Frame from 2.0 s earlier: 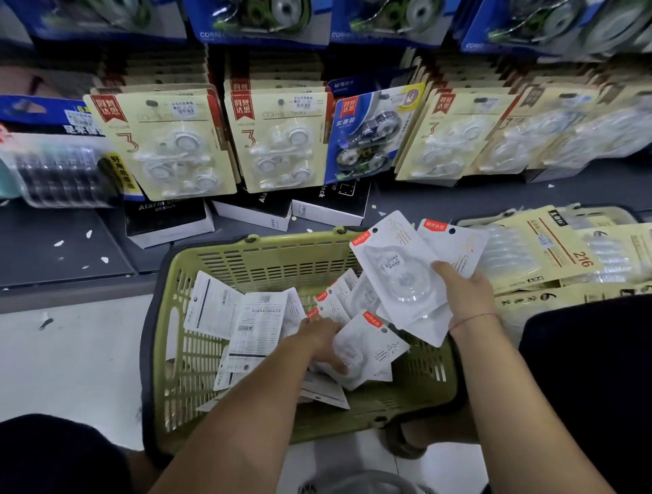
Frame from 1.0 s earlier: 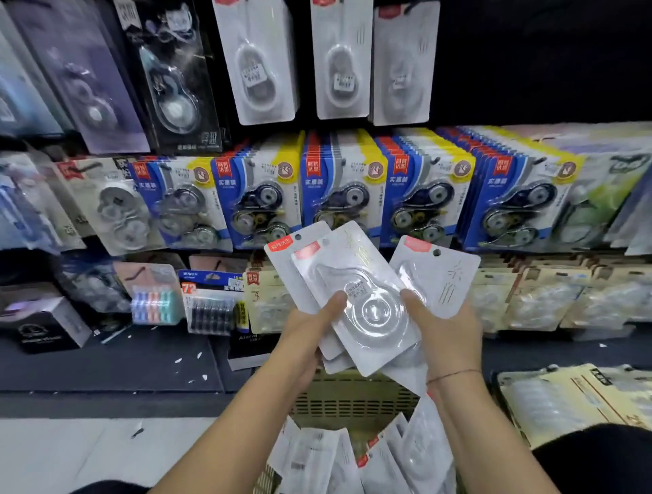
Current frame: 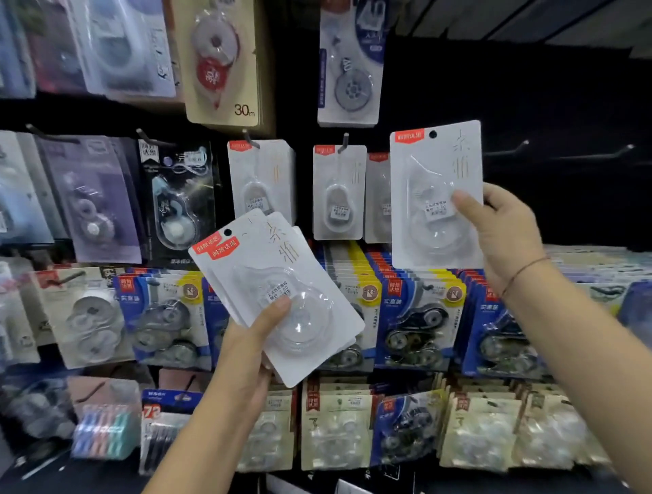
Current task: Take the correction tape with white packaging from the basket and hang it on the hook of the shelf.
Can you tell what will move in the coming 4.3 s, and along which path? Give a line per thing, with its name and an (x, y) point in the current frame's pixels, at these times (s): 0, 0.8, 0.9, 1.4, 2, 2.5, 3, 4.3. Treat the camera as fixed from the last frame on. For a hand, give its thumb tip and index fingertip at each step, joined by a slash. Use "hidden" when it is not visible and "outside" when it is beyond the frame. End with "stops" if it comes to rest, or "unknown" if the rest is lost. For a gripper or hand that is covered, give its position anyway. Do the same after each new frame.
white correction tape pack: (436, 196) (399, 198) (395, 198) (396, 204) (396, 204) (396, 204) hidden hidden
white correction tape pack: (287, 299) (314, 320) (317, 326) (328, 321) (415, 203) (423, 205) (399, 196) (378, 200)
white correction tape pack: hidden hidden hidden hidden (302, 307) (305, 308) (305, 308) (433, 204)
white correction tape pack: hidden hidden hidden hidden (341, 361) (344, 365) (341, 365) (322, 322)
left hand: (298, 301)/(280, 272) (325, 332)/(310, 294) (329, 337)/(314, 300) (342, 330)/(326, 301) (308, 311)/(307, 294) (314, 315)/(309, 294) (312, 316)/(308, 298) (320, 325)/(317, 304)
right hand: (452, 190)/(451, 180) (405, 199)/(411, 209) (404, 199)/(416, 208) (329, 342)/(349, 305) (427, 220)/(433, 211) (434, 207)/(434, 205) (407, 211)/(427, 208) (446, 193)/(469, 186)

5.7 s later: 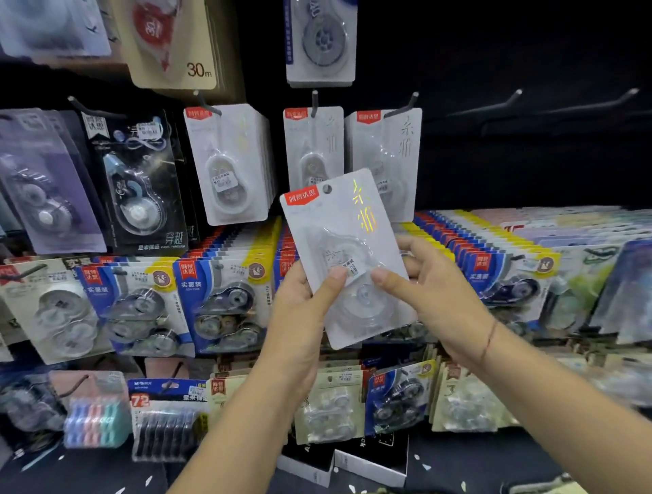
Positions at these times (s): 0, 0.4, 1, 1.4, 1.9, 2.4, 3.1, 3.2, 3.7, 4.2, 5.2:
white correction tape pack: (348, 259) (429, 164) (389, 167) (385, 164) stops
left hand: (344, 267)/(344, 247) (351, 270)/(343, 247) (351, 276)/(341, 249) (317, 352)/(299, 320) outside outside outside outside outside outside outside
right hand: (372, 271)/(374, 243) (444, 173)/(453, 154) (403, 184)/(404, 178) (416, 285)/(429, 270) outside outside outside outside outside outside outside

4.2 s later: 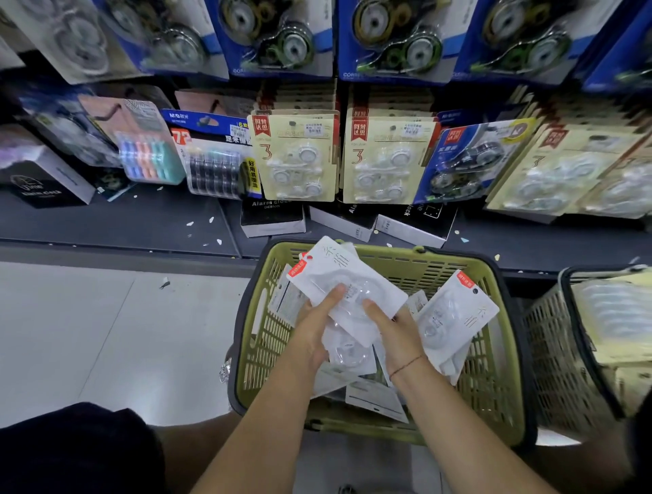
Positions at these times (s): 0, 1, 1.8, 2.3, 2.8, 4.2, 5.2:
white correction tape pack: hidden (366, 358) outside hidden outside outside outside
white correction tape pack: (347, 290) (283, 275) (421, 19) outside outside outside outside
white correction tape pack: (346, 348) (261, 311) outside hidden hidden outside outside
left hand: (353, 284)/(342, 284) (289, 279)/(282, 270) (435, 39)/(402, 10) outside outside outside outside
right hand: (364, 299)/(366, 289) (376, 368)/(376, 360) outside unknown

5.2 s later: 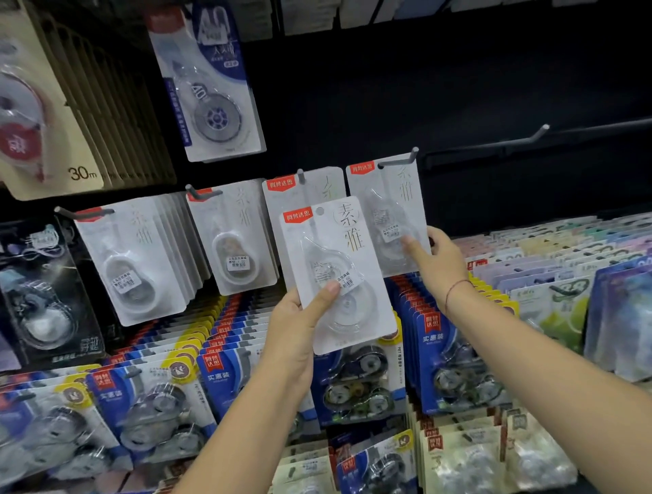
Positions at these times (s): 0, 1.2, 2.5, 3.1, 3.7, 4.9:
white correction tape pack: (390, 214) (367, 204) hidden hidden hidden hidden
white correction tape pack: (337, 275) (336, 252) (434, 209) (411, 222) (369, 206) hidden
left hand: (342, 285)/(336, 274) (335, 278)/(330, 266) (357, 315)/(353, 314) (370, 333)/(344, 305) (362, 336)/(344, 317) outside
right hand: (405, 230)/(408, 227) (373, 219)/(383, 223) (447, 222)/(443, 201) (419, 223)/(420, 218) (380, 208)/(384, 214) outside

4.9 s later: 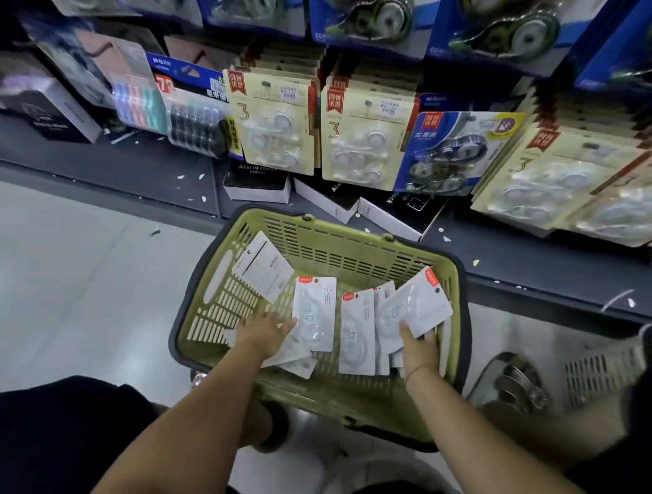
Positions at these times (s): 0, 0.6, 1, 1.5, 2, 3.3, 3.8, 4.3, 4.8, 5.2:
white correction tape pack: (413, 310) (402, 303) (399, 304) (400, 295) (395, 301) hidden hidden hidden outside hidden
white correction tape pack: (277, 346) (285, 355) (288, 370) (317, 337) (319, 343) outside outside outside outside outside
white correction tape pack: (314, 313) (314, 313) (314, 313) (314, 313) (318, 277) hidden hidden hidden hidden hidden
left hand: (293, 316)/(278, 314) (299, 354)/(270, 343) (304, 346)/(270, 354) (312, 315)/(299, 308) (330, 333)/(309, 328) outside unknown
right hand: (399, 321)/(406, 316) (409, 321)/(398, 328) (408, 319)/(397, 333) (410, 312)/(401, 319) (411, 315)/(403, 322) unknown

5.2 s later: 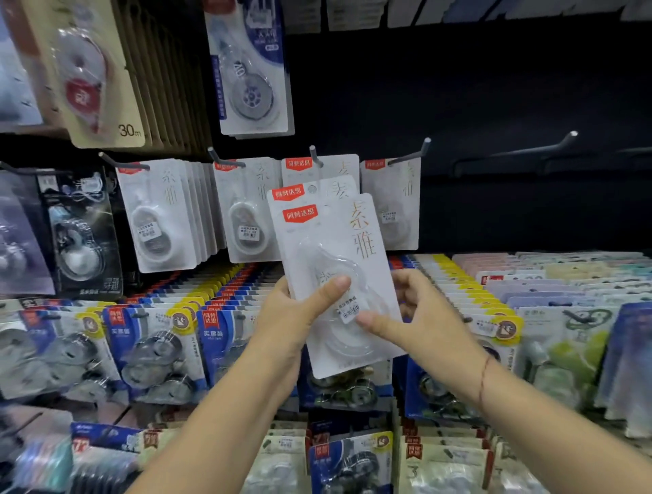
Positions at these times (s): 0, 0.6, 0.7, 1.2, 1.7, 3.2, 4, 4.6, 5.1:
white correction tape pack: (341, 285) (418, 215) (432, 210) (431, 220) (399, 210) hidden hidden hidden hidden
white correction tape pack: (311, 194) (312, 257) (318, 262) (317, 267) (313, 263) (419, 224) (394, 207) hidden hidden
left hand: (346, 287)/(335, 265) (297, 259)/(311, 255) (301, 262)/(314, 259) (299, 266)/(312, 263) (295, 263)/(307, 258) (364, 326)/(354, 294) (353, 343)/(337, 303) outside outside
right hand: (353, 318)/(371, 279) (430, 244)/(458, 223) (441, 232)/(462, 215) (449, 239)/(457, 220) (409, 218)/(415, 215) (434, 221)/(440, 208) (405, 214)/(437, 206) outside outside

